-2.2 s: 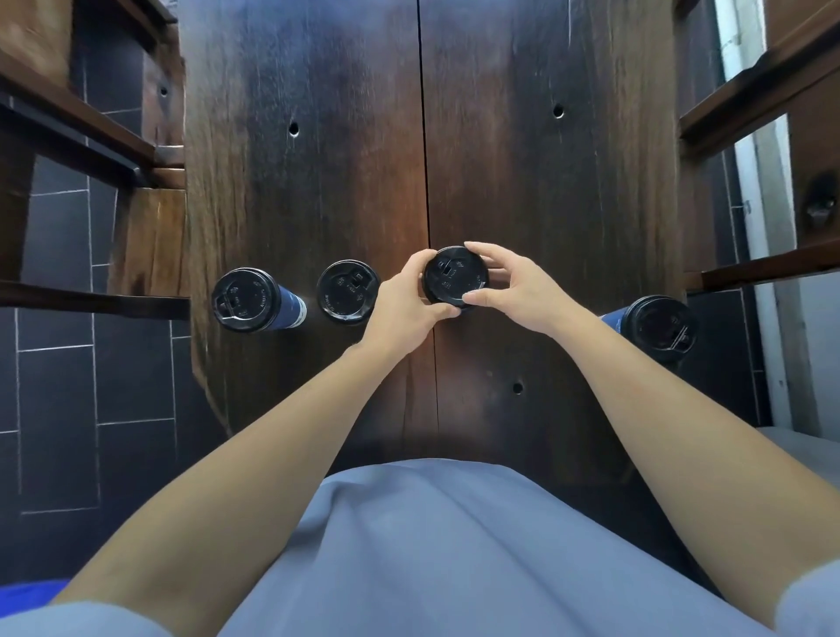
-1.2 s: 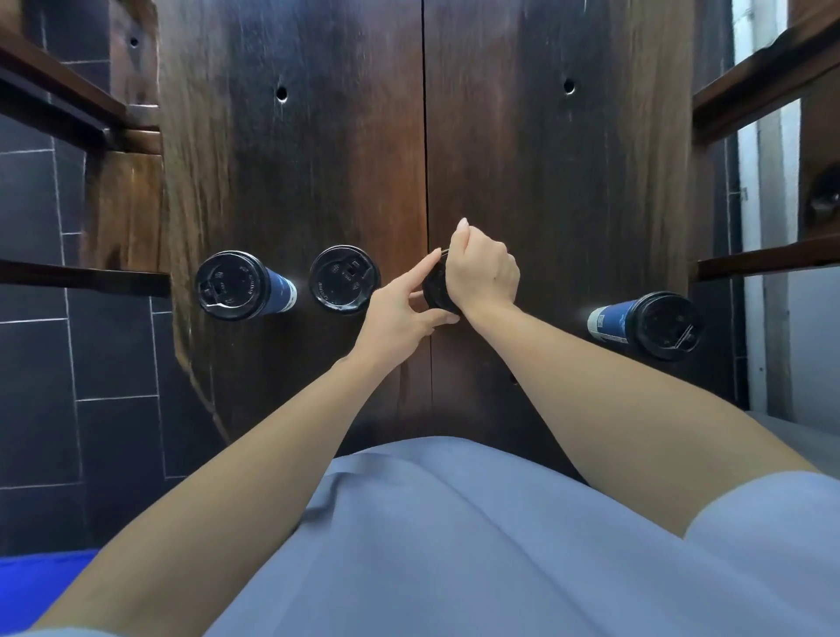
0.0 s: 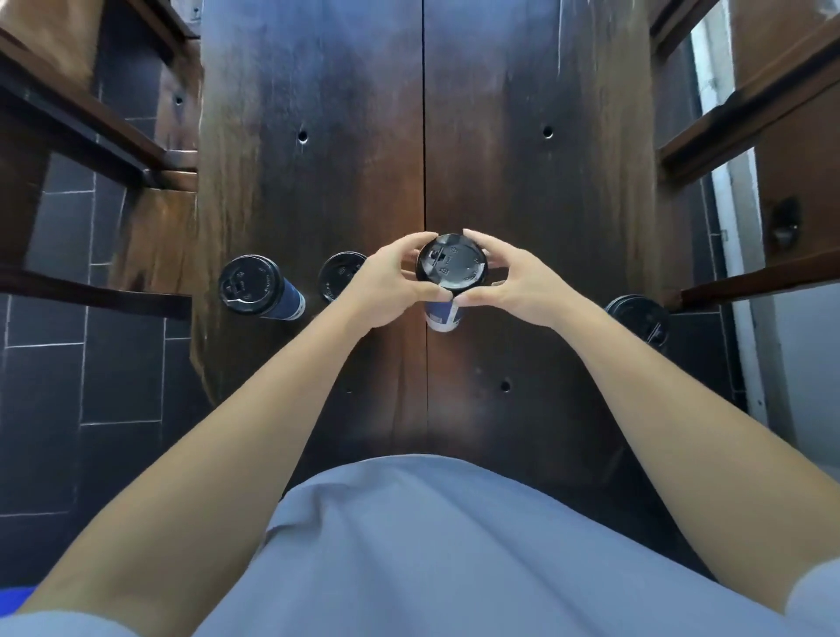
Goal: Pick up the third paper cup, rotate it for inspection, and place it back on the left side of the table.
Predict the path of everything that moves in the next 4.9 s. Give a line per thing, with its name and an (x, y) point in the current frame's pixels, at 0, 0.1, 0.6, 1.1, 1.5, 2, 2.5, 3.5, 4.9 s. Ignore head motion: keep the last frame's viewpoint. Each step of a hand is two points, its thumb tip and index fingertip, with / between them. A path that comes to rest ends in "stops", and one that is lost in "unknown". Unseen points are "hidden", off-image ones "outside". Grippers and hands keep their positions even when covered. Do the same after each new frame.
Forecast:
blue paper cup with black lid: (449, 278) (443, 290) (422, 382) (506, 360) (522, 375) (526, 370) (519, 369) (527, 383) (516, 370)
left hand: (448, 294)/(437, 238) (442, 296)/(434, 239) (395, 396)/(447, 300) (431, 398)/(428, 301) (446, 433)/(423, 314) (437, 434)/(425, 295) (424, 418)/(417, 300) (424, 445)/(409, 298) (412, 423)/(397, 292)
right hand: (453, 300)/(462, 235) (451, 300)/(457, 240) (413, 369)/(428, 284) (543, 403)/(552, 300) (609, 417)/(601, 317) (611, 410)/(628, 293) (599, 410)/(640, 314) (621, 447)/(659, 314) (607, 432)/(627, 302)

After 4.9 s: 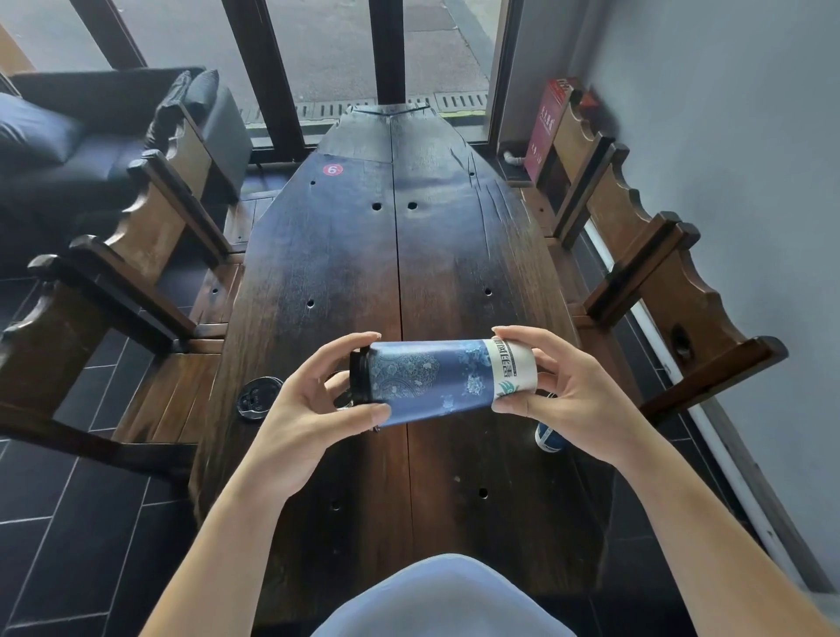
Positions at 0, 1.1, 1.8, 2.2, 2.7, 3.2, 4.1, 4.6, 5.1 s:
blue paper cup with black lid: (442, 377) (435, 377) (440, 379) (441, 386) (431, 389) (439, 395) (442, 386) (428, 384) (422, 394)
left hand: (382, 411)/(373, 341) (373, 404)/(362, 337) (383, 427)/(369, 347) (387, 432)/(367, 339) (410, 369)/(390, 310) (431, 370)/(416, 325) (445, 389)/(429, 350) (431, 399)/(412, 361) (424, 406)/(406, 370)
right hand: (501, 410)/(495, 334) (502, 410)/(491, 338) (508, 410)/(496, 344) (509, 411)/(497, 347) (453, 480)/(444, 405) (458, 422)/(462, 354) (449, 381)/(449, 349) (442, 397)/(439, 357) (436, 404)/(430, 370)

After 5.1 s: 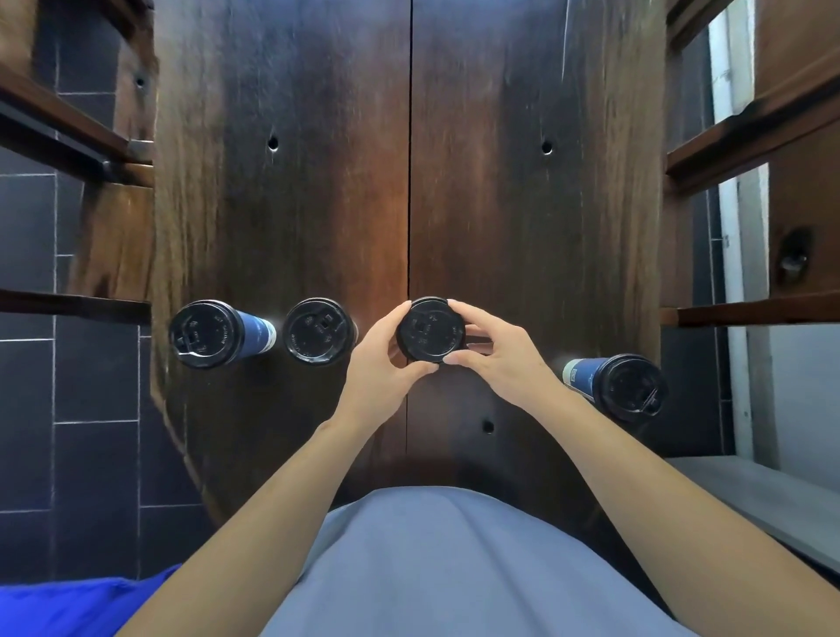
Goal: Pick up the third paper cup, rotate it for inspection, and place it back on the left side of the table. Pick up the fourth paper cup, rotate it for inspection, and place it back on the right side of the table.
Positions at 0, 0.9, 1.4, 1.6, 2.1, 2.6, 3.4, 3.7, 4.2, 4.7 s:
blue paper cup with black lid: (617, 385) (617, 385) (616, 379) (597, 363) (545, 319) (535, 321) (518, 328) (517, 327) (548, 358) (587, 403)
left hand: (433, 363)/(411, 304) (517, 370)/(520, 327) (584, 404)/(603, 336) (572, 398)/(590, 327) (547, 357)/(532, 291) (534, 358)/(520, 293) (535, 360)/(510, 313) (530, 361)/(509, 312) (560, 338)/(536, 300) (594, 381)/(590, 317)
right hand: (449, 355)/(446, 305) (590, 396)/(614, 344) (613, 421)/(626, 345) (602, 404)/(606, 329) (564, 352)/(560, 283) (545, 317)/(541, 286) (539, 277)/(534, 302) (538, 279)/(533, 303) (577, 333)/(570, 302) (612, 367)/(591, 322)

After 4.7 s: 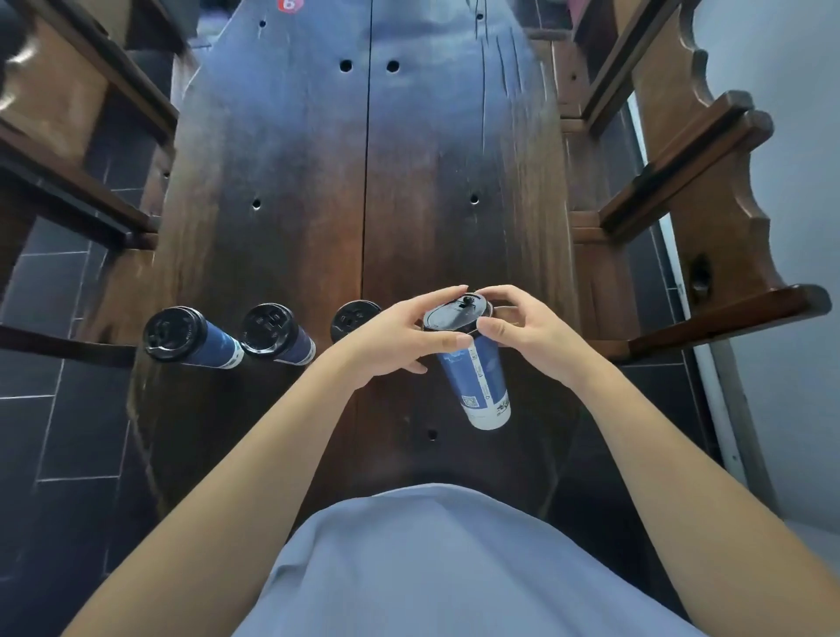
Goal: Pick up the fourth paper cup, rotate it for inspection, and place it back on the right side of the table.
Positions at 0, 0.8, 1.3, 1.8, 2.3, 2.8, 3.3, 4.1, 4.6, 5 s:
blue paper cup with black lid: (471, 360) (392, 384) (303, 423) (242, 420) (259, 408) (267, 412) stops
left hand: (467, 335)/(464, 287) (320, 410)/(324, 332) (205, 477)/(224, 331) (163, 464)/(171, 340) (184, 453)/(184, 323) (187, 450)/(193, 327) (180, 443)/(193, 328) (175, 451)/(194, 321) (177, 441)/(185, 323) (179, 438)/(192, 329)
right hand: (474, 318)/(472, 296) (486, 409)/(473, 327) (414, 442)/(409, 350) (352, 449)/(358, 347) (357, 445)/(364, 344) (364, 448)/(371, 341) (373, 444)/(375, 344) (380, 432)/(380, 337) (375, 437)/(384, 328) (383, 433)/(389, 334)

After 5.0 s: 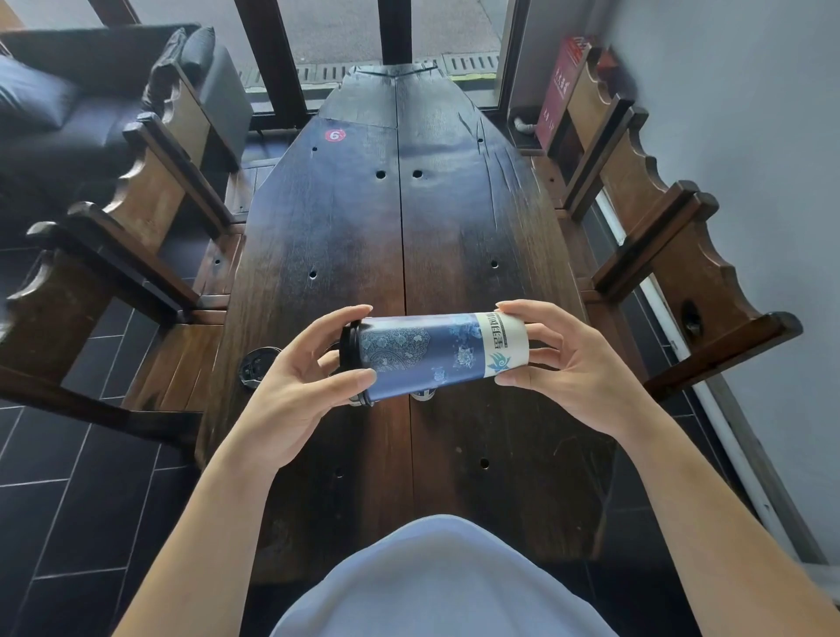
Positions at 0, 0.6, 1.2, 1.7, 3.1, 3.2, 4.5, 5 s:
blue paper cup with black lid: (434, 352) (435, 349) (439, 348) (440, 351) (473, 358) (475, 362) (517, 336) (496, 349)
left hand: (367, 379)/(366, 311) (368, 383)/(364, 309) (372, 386)/(365, 307) (374, 387)/(367, 312) (458, 300)/(450, 271) (463, 306)/(456, 279) (522, 336)/(500, 302) (503, 365)/(486, 329)
right hand: (504, 376)/(503, 307) (506, 374)/(502, 307) (508, 370)/(502, 310) (501, 383)/(499, 308) (446, 453)/(457, 362) (458, 444)/(466, 354) (527, 331)/(525, 297) (506, 363)/(504, 328)

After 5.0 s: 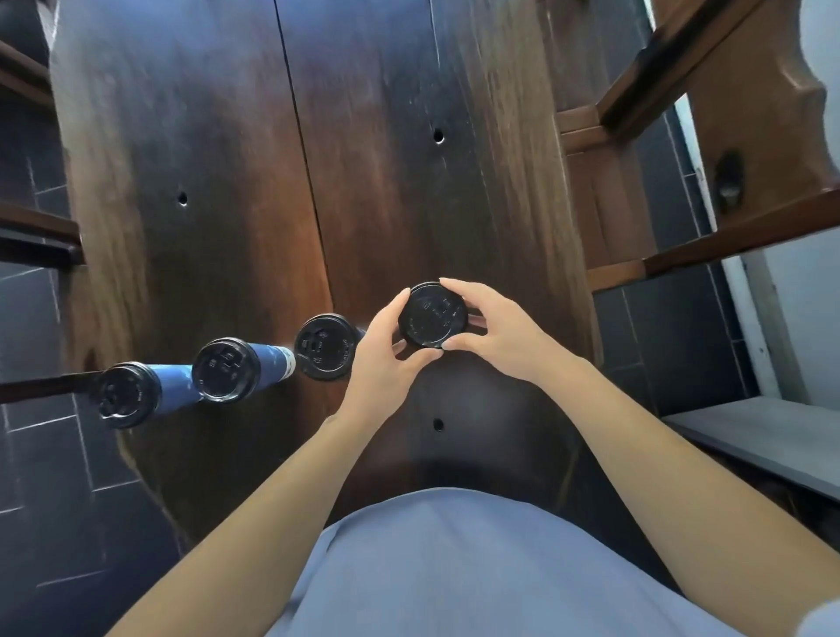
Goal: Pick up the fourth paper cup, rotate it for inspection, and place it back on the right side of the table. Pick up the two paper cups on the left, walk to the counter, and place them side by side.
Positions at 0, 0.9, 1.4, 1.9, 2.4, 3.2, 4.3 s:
blue paper cup with black lid: (147, 391) (147, 391) (147, 391) (147, 391) (147, 391) (142, 387) (168, 332)
blue paper cup with black lid: (241, 368) (241, 368) (241, 368) (241, 368) (241, 368) (236, 367) (230, 320)
left hand: (438, 347)/(413, 291) (432, 376)/(385, 306) (268, 481)/(248, 433) (119, 520)/(110, 479) (124, 498)/(91, 452) (142, 423)/(123, 379) (177, 347)/(142, 307)
right hand: (444, 340)/(441, 283) (422, 356)/(445, 280) (330, 442)/(335, 400) (205, 499)/(203, 455) (217, 456)/(214, 406) (248, 405)/(231, 364) (215, 333)/(225, 281)

